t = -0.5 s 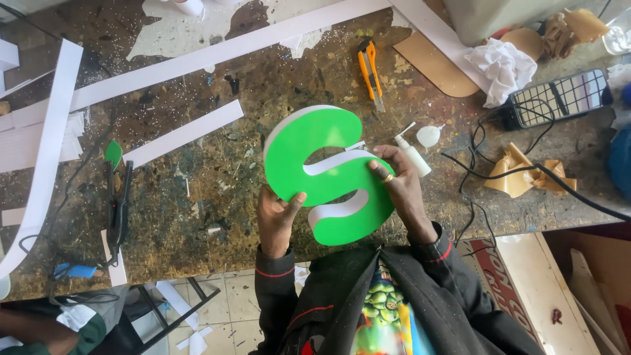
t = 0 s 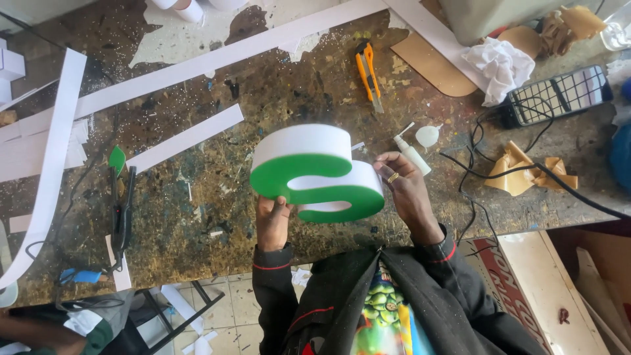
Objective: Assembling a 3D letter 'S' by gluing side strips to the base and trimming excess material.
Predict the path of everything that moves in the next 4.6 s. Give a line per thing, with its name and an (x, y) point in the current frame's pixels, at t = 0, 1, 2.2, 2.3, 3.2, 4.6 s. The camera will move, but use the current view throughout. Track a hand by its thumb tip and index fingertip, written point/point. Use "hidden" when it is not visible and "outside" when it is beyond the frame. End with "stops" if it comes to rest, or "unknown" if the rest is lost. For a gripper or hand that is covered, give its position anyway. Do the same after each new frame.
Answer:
green and white 3D letter S: (315, 175) (348, 164) (333, 147) (334, 148) (321, 177) (310, 166)
left hand: (280, 193)/(274, 171) (307, 183)/(313, 160) (313, 191)/(287, 178) (310, 192)/(281, 175) (287, 193)/(255, 158) (294, 205)/(294, 198)
right hand: (375, 165)/(378, 157) (383, 186)/(402, 140) (382, 167)/(361, 166) (381, 170)/(361, 172) (364, 205)/(381, 158) (336, 203)/(345, 169)

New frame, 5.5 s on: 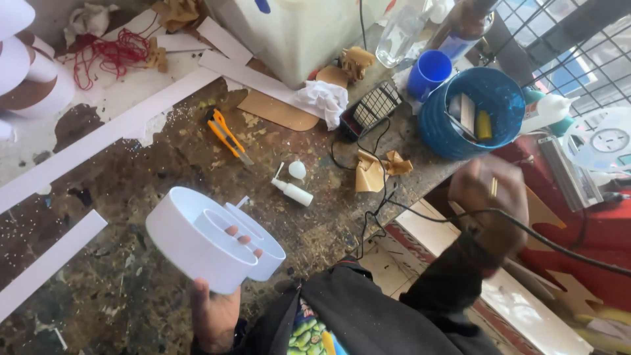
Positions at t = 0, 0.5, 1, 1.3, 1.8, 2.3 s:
green and white 3D letter S: (212, 240) (207, 238) (187, 228) (187, 219) (153, 231) (153, 229)
flat metal file with dark handle: hidden hidden (458, 262) (260, 251) (207, 245) (207, 235)
left hand: (197, 282)/(207, 230) (212, 263)/(215, 222) (218, 260)/(202, 214) (211, 242)/(194, 218) (179, 240)/(153, 220) (184, 240)/(151, 224)
right hand: (484, 180)/(464, 179) (465, 98)/(466, 98) (428, 242)/(431, 252) (282, 269)/(270, 241) (234, 260)/(212, 244) (239, 246)/(214, 227)

